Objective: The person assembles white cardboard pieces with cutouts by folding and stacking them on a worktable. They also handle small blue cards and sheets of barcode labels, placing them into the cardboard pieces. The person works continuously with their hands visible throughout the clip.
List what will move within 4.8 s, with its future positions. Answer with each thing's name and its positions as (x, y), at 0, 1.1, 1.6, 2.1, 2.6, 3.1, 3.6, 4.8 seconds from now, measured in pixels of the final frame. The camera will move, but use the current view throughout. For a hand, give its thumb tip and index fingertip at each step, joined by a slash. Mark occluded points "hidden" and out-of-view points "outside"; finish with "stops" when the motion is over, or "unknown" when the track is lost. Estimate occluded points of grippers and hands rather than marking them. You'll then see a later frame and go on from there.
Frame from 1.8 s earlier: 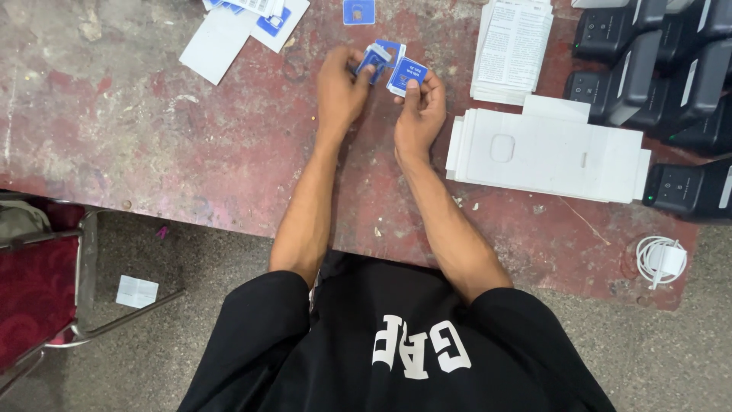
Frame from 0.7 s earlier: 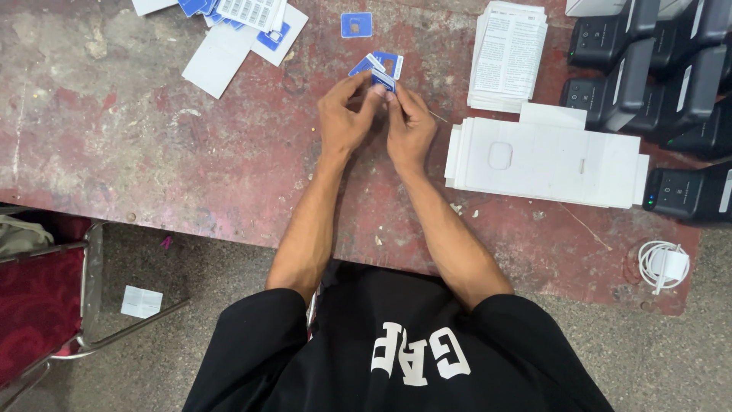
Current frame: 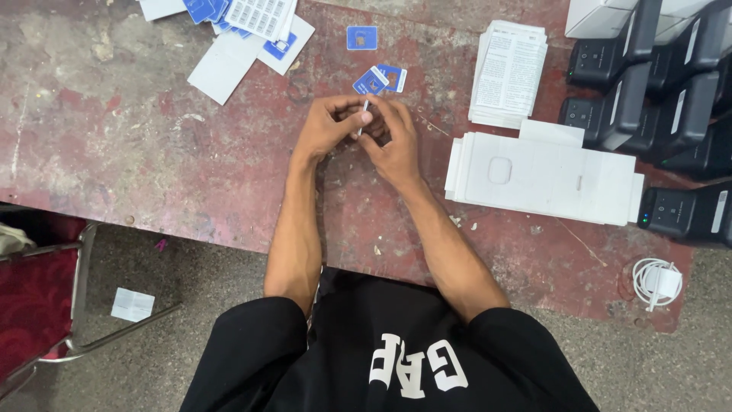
stack of blue SIM cards: (364, 117) (391, 105) (383, 108) (384, 111) (389, 107) (380, 107) (385, 106) (370, 86)
blue SIM card: (371, 82) (372, 82) (378, 108) hidden hidden hidden hidden hidden
left hand: (368, 116)/(371, 102) (370, 99)/(356, 76) (365, 103)/(371, 105) (371, 102)/(379, 102) (371, 102)/(382, 105) (367, 98)/(392, 104) (373, 103)/(395, 106) (357, 87)/(367, 63)
right hand: (356, 135)/(370, 94) (372, 120)/(399, 89) (368, 127)/(395, 90) (368, 128)/(388, 92) (391, 115)/(405, 87) (384, 118)/(394, 91) (386, 114)/(396, 88) (382, 78)/(379, 75)

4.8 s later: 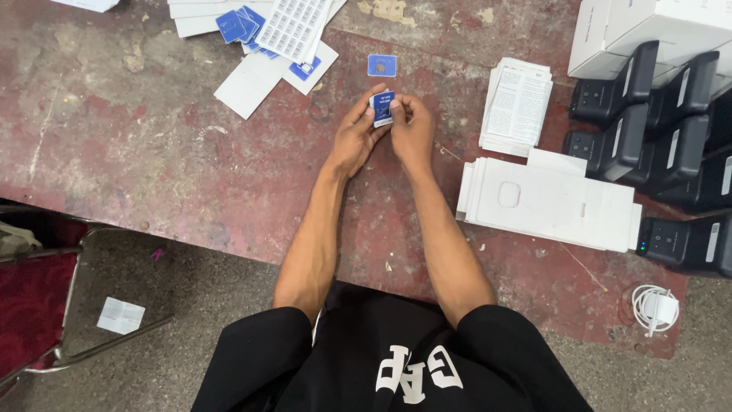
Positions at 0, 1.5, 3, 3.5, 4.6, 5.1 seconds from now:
stack of blue SIM cards: (382, 108) (362, 98) (382, 120) (386, 127) (465, 74) (467, 73)
left hand: (370, 108)/(381, 87) (344, 96)/(361, 78) (375, 119)/(381, 90) (380, 122)/(387, 94) (363, 97)/(378, 91) (355, 94)/(377, 93)
right hand: (394, 101)/(391, 99) (359, 122)/(360, 93) (373, 146)/(383, 101) (381, 154)/(383, 107) (464, 93)/(473, 62) (467, 93)/(468, 60)

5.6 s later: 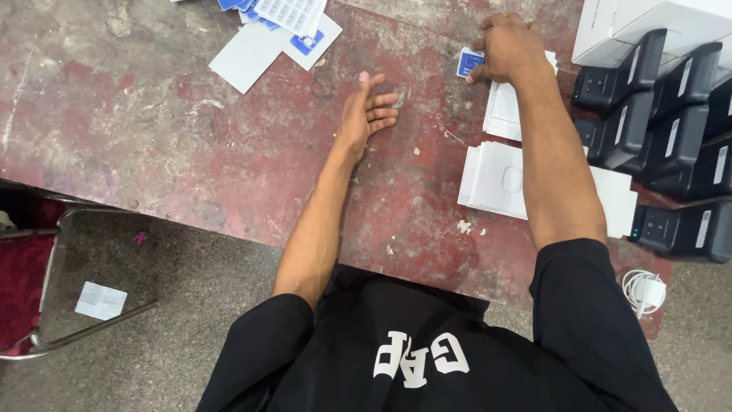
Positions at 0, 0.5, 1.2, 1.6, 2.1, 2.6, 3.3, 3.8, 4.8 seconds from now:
barcode label sheet: (292, 14) (292, 14) (292, 14) (292, 14) (292, 14) (292, 14) outside (416, 100) (405, 98)
left hand: (362, 76)/(382, 78) (360, 75)/(381, 78) (368, 79)/(383, 83) (372, 88)/(378, 82) (348, 74)/(338, 59) (269, 20)/outside (271, 9)/(268, 4) (359, 108)/(356, 103) (284, 18)/(280, 6)
right hand: (471, 85)/(475, 48) (471, 84)/(476, 46) (477, 30)/(480, 15) (372, 129)/(368, 134) (372, 139)/(377, 128) (365, 138)/(367, 134) (365, 135)/(367, 135) (389, 126)/(375, 124) (383, 129)/(377, 121)

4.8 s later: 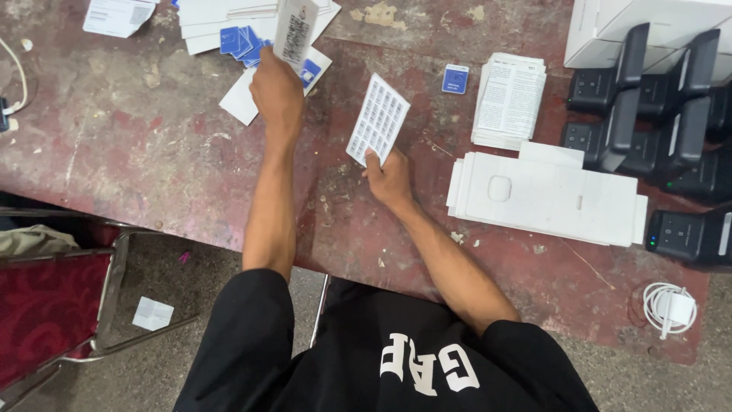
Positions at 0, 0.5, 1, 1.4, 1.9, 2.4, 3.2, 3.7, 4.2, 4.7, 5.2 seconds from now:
barcode label sheet: (379, 120) (376, 164) hidden hidden hidden hidden hidden hidden hidden hidden hidden
stack of barcode and QR code sheets: (295, 32) (364, 110) (372, 131) (374, 134) (379, 129) (355, 133) (369, 150) (371, 143) (381, 142) (413, 123) (431, 129)
left hand: (278, 65)/(276, 56) (346, 135)/(347, 124) (353, 152)/(356, 132) (354, 158)/(341, 128) (376, 158)/(346, 126) (341, 148)/(351, 136) (353, 167)/(359, 157) (356, 163)/(365, 153) (363, 161)/(367, 145) (384, 150)/(402, 138) (406, 157)/(422, 148)
right hand: (370, 150)/(367, 144) (400, 146)/(403, 112) (375, 142)/(386, 130) (380, 149)/(392, 133) (382, 148)/(388, 133) (371, 155)/(385, 126) (389, 158)/(386, 150) (395, 160)/(392, 145) (401, 157)/(403, 137) (416, 153)/(417, 132) (445, 168)/(458, 105)

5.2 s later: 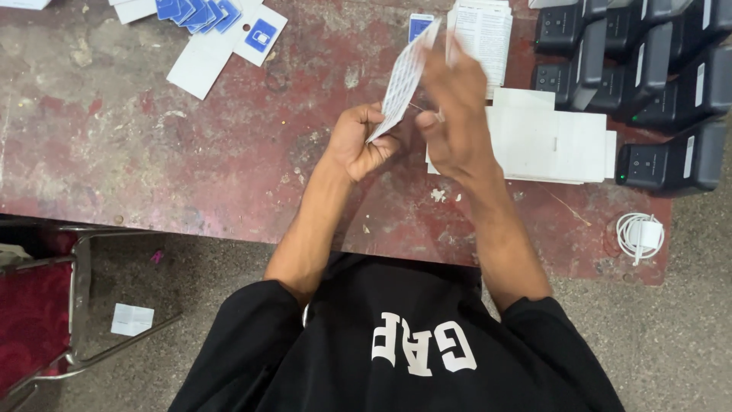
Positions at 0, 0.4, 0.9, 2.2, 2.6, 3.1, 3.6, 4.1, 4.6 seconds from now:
stack of barcode and QR code sheets: (404, 80) (397, 81) (434, 57) (394, 87) (419, 110) (494, 32) (483, 29) (478, 35) (474, 42)
left hand: (380, 115)/(396, 103) (378, 109)/(397, 95) (357, 65)/(383, 46) (376, 80)/(372, 64) (401, 97)/(400, 77) (449, 17)/outside (455, 27)/(457, 20) (447, 36)/(451, 31) (445, 46)/(446, 32)
right hand: (424, 116)/(431, 46) (418, 107)/(423, 42) (447, 63)/(447, 55) (424, 129)/(412, 46) (438, 101)/(432, 71) outside/(532, 15) (517, 22)/(519, 16) (510, 33)/(510, 27) (504, 43)/(505, 34)

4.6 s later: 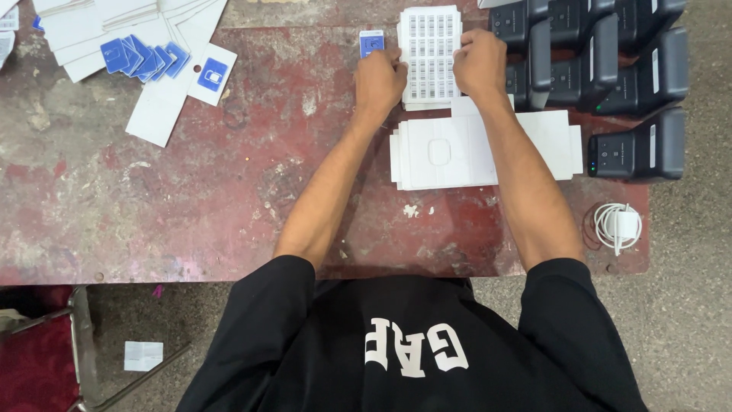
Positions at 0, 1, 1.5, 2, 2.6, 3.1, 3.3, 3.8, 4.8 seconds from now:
bunch of small blue cards: (130, 57) (130, 57) (107, 47) (120, 39) (146, 38) (180, 55) (174, 50) (225, 90) (266, 115)
left hand: (401, 63)/(400, 50) (276, 66)/(267, 55) (151, 61)/(136, 58) (167, 53)/(131, 52) (178, 57)/(167, 46) (199, 70)/(175, 49) (195, 65)/(181, 46) (248, 91)/(255, 81) (310, 116)/(312, 105)
right hand: (459, 51)/(460, 43) (307, 66)/(309, 58) (221, 164)/(218, 151) (237, 159)/(235, 153) (240, 164)/(237, 157) (242, 166)/(237, 161) (241, 166)/(236, 161) (277, 114)/(273, 105) (316, 125)/(314, 81)

